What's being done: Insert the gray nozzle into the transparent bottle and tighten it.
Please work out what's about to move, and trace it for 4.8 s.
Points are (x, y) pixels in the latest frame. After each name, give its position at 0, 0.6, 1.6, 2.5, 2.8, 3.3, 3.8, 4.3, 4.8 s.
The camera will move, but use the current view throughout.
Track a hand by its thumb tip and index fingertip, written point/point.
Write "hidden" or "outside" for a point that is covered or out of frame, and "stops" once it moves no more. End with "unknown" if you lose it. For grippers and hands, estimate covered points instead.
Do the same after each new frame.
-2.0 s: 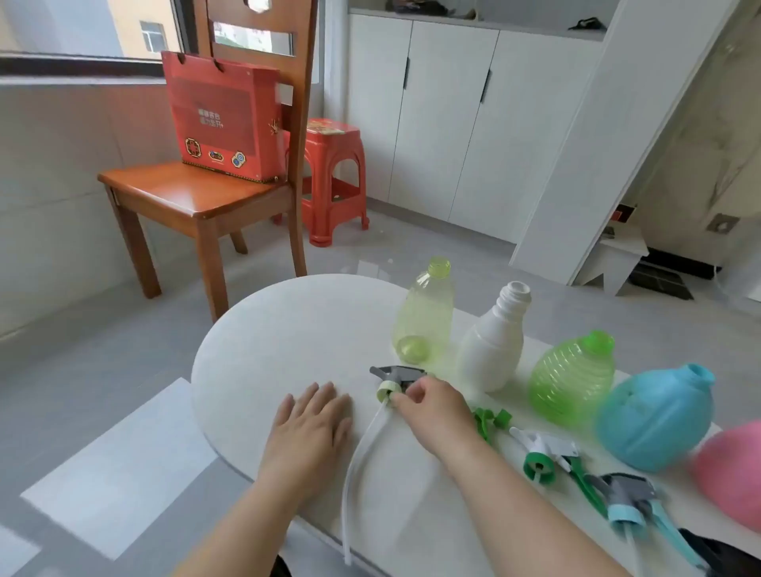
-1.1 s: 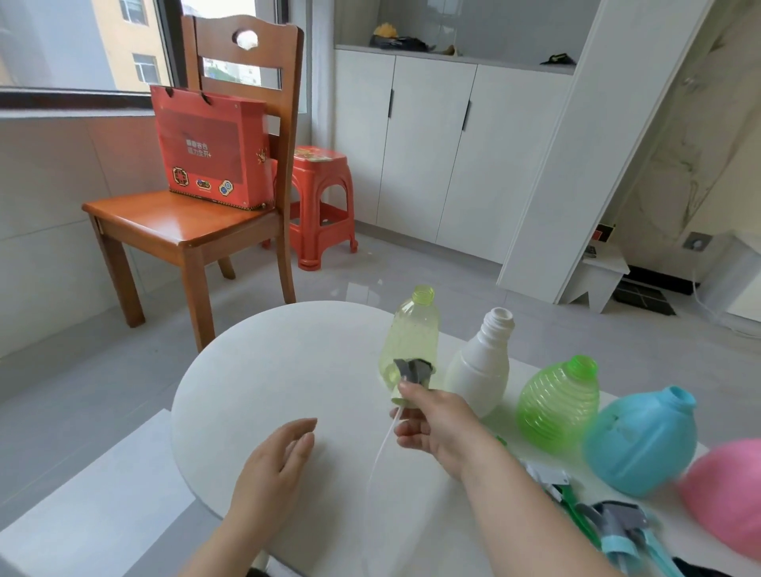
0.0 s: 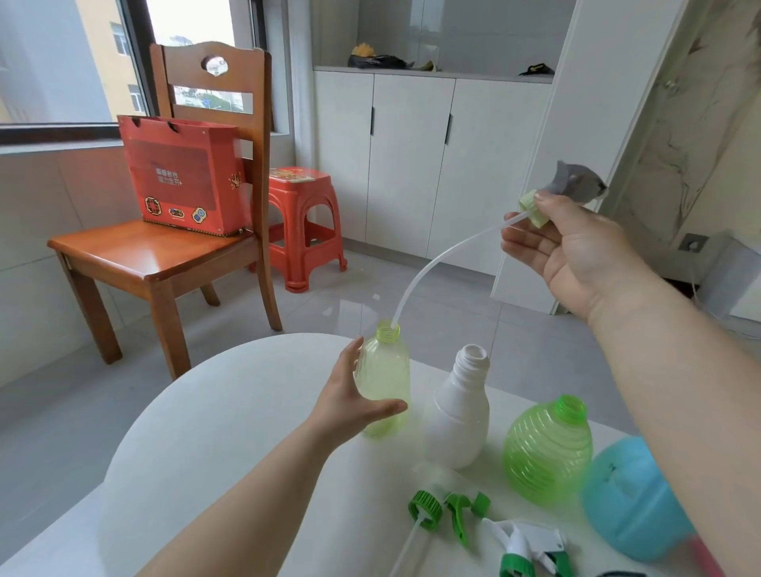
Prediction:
gray spray nozzle with pale green collar: (568, 187) (497, 211) (350, 312) (364, 345) (364, 354) (385, 356) (385, 354) (406, 347) (389, 353)
transparent pale yellow-green bottle: (384, 376) (377, 389) (321, 453) (333, 448) (327, 475) (352, 476) (349, 455) (369, 451) (369, 467)
left hand: (402, 402)/(362, 334) (400, 411)/(368, 354) (339, 480)/(330, 396) (373, 482)/(316, 400) (336, 530)/(334, 437) (361, 531)/(355, 434) (377, 501)/(331, 417) (388, 508)/(355, 422) (390, 526)/(364, 429)
right hand: (529, 191)/(525, 199) (457, 227)/(454, 237) (342, 347)/(328, 336) (324, 378)/(331, 371) (332, 398)/(332, 387) (350, 398)/(350, 385) (345, 388)/(346, 374) (367, 373)/(373, 369) (354, 391)/(361, 381)

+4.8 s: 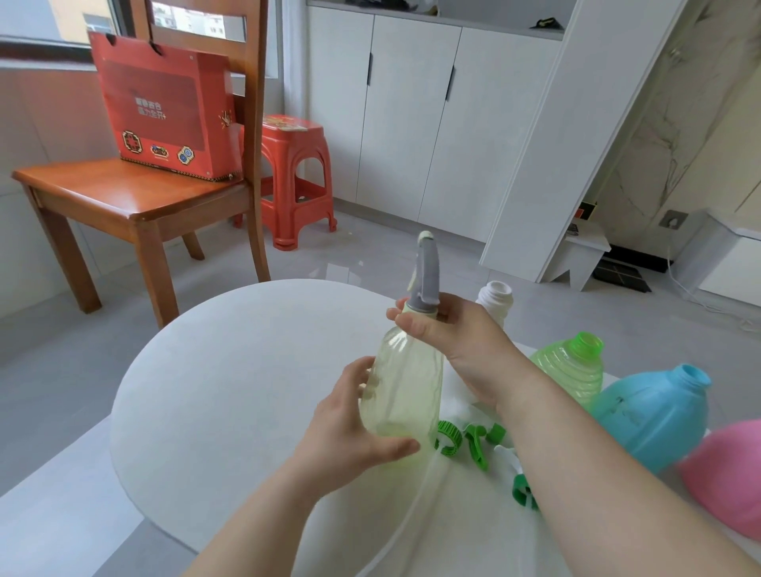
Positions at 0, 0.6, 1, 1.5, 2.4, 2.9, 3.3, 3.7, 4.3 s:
gray spray nozzle with pale green collar: (426, 277) (444, 277) (445, 280) (444, 276) (465, 276) (467, 264) (469, 269) (453, 269) (435, 238)
transparent pale yellow-green bottle: (404, 387) (398, 374) (394, 376) (402, 381) (408, 400) (410, 378) (410, 400) (402, 385) (393, 331)
left hand: (419, 446)/(389, 359) (410, 431)/(367, 349) (398, 433)/(380, 352) (420, 441)/(382, 357) (414, 457)/(401, 367) (419, 444)/(391, 361) (413, 471)/(406, 380) (410, 456)/(392, 372) (358, 413)/(349, 359)
right hand: (389, 314)/(395, 306) (404, 311)/(416, 305) (403, 323)/(412, 314) (402, 308)/(402, 308) (394, 308)/(402, 325) (406, 292)/(409, 308) (401, 305)/(394, 325) (397, 286)/(397, 310) (393, 256)/(414, 268)

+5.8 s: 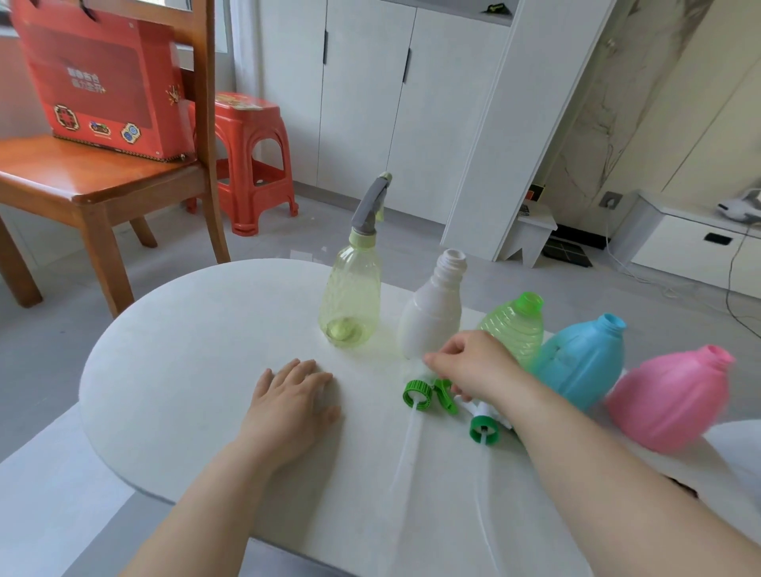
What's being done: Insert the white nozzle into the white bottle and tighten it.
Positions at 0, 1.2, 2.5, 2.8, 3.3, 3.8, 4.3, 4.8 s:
rounded translucent white nozzle with green collar: (428, 383) (482, 328) (615, 224) (655, 143) (575, 146) (436, 255) (429, 265) (426, 256)
white plastic bottle: (432, 312) (432, 312) (434, 325) (408, 361) (407, 359) (404, 361) (409, 359) (409, 354)
left hand: (341, 394)/(335, 361) (342, 410)/(339, 373) (449, 338)/(419, 289) (425, 380)/(395, 326) (426, 392)/(406, 330) (416, 399)/(399, 327) (427, 390)/(396, 328) (423, 385)/(390, 324)
right hand: (422, 356)/(438, 366) (463, 346)/(457, 322) (589, 254)/(591, 235) (617, 167)/(614, 150) (537, 175)/(541, 156) (416, 299)/(415, 277) (407, 312)/(418, 285) (397, 298)/(409, 287)

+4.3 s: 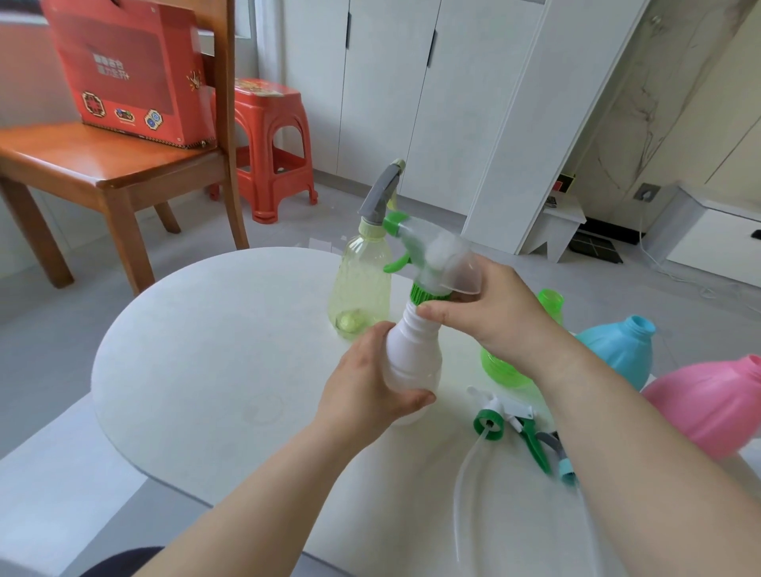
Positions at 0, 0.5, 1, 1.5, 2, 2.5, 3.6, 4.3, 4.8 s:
rounded translucent white nozzle with green collar: (438, 258) (435, 249) (449, 255) (444, 258) (462, 259) (457, 258) (450, 258) (459, 261) (457, 259)
white plastic bottle: (413, 357) (414, 352) (417, 355) (410, 365) (423, 358) (429, 356) (422, 357) (431, 358) (427, 361)
left hand: (432, 389)/(403, 323) (429, 383)/(397, 318) (425, 385)/(401, 306) (407, 394)/(401, 309) (414, 394)/(400, 303) (450, 395)/(415, 321) (446, 395)/(407, 322) (446, 400)/(428, 320) (441, 399)/(426, 328)
right hand: (412, 307)/(425, 279) (403, 292)/(415, 282) (414, 295)/(421, 284) (417, 312)/(415, 287) (436, 312)/(428, 284) (421, 297)/(452, 284) (411, 298)/(450, 290) (421, 309)/(449, 294) (423, 307)/(441, 287)

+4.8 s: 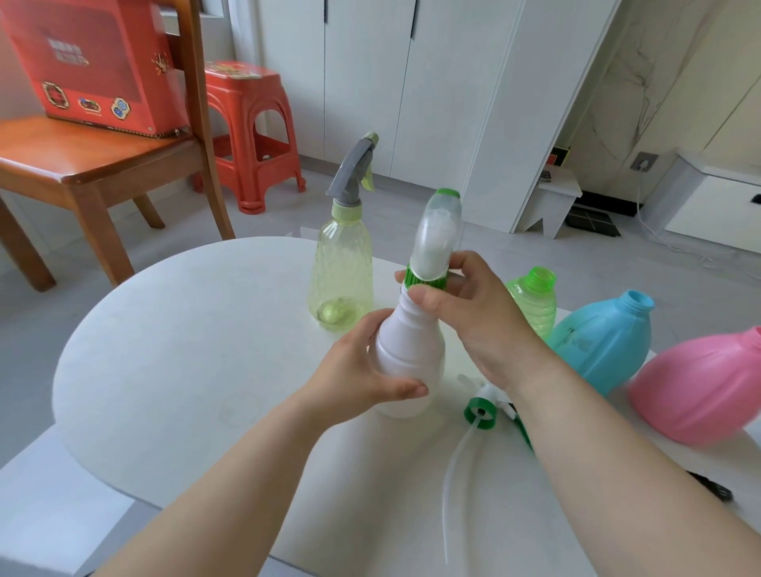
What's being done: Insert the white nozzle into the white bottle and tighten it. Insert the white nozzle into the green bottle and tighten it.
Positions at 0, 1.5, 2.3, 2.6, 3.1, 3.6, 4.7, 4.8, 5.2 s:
rounded translucent white nozzle with green collar: (435, 238) (467, 200) (455, 201) stops
white plastic bottle: (409, 351) (424, 302) (422, 303) (421, 304) (424, 294) stops
white spray nozzle with dark green trigger: (489, 399) (489, 399) (489, 399) (489, 399) (489, 399) (486, 434) outside outside outside
green ribbed bottle: (530, 303) (530, 303) (530, 303) (530, 303) (530, 303) (530, 303) (530, 303) (530, 303) (571, 328)
left hand: (427, 390)/(407, 315) (400, 394)/(374, 332) (401, 391)/(384, 342) (401, 391)/(384, 342) (400, 391)/(384, 345) (381, 426)/(375, 376) (441, 407)/(447, 384) (477, 385)/(479, 353) (538, 336)/(483, 272)
right hand: (400, 293)/(419, 270) (415, 232)/(438, 231) (409, 237)/(433, 242) (409, 234)/(435, 237) (451, 262)/(484, 257) (447, 390)/(483, 406) (633, 377)/(625, 363) (643, 386)/(635, 371) (671, 396)/(635, 368)

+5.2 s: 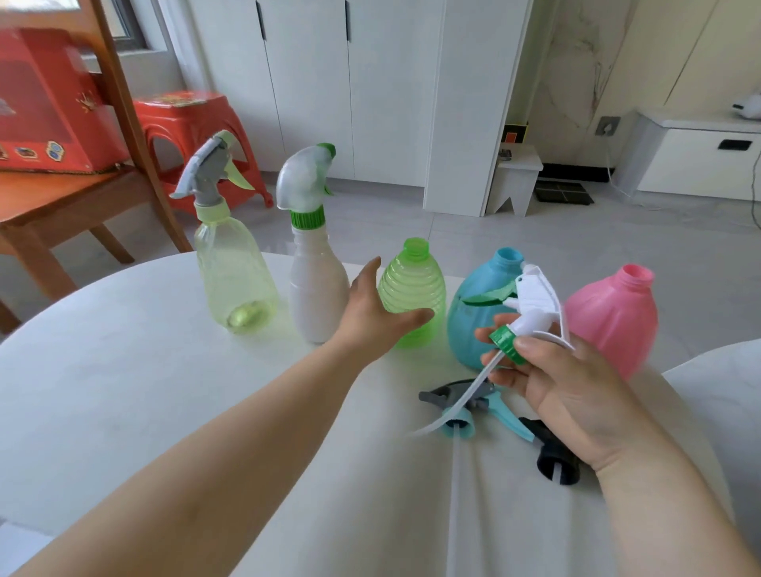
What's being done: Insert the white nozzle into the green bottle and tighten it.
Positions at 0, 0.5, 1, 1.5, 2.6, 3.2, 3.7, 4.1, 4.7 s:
white spray nozzle with dark green trigger: (531, 306) (545, 302) (513, 195) (409, 162) (281, 283) (281, 289) (299, 286) (303, 284) (303, 281)
green ribbed bottle: (413, 293) (407, 308) (270, 393) (258, 396) (288, 378) (294, 386) (305, 378) (309, 383) (314, 376)
left hand: (429, 309)/(376, 253) (422, 326)/(387, 263) (279, 439)/(265, 333) (245, 456)/(253, 328) (319, 423)/(268, 327) (307, 429)/(278, 314) (336, 415)/(286, 331) (324, 425)/(295, 334) (343, 415)/(293, 335)
right hand: (515, 346)/(488, 324) (526, 349)/(502, 327) (504, 201)/(476, 208) (388, 174)/(373, 177) (247, 338)/(261, 315) (258, 342)/(247, 320) (259, 328)/(283, 312) (272, 334)/(279, 317) (277, 329)/(301, 313)

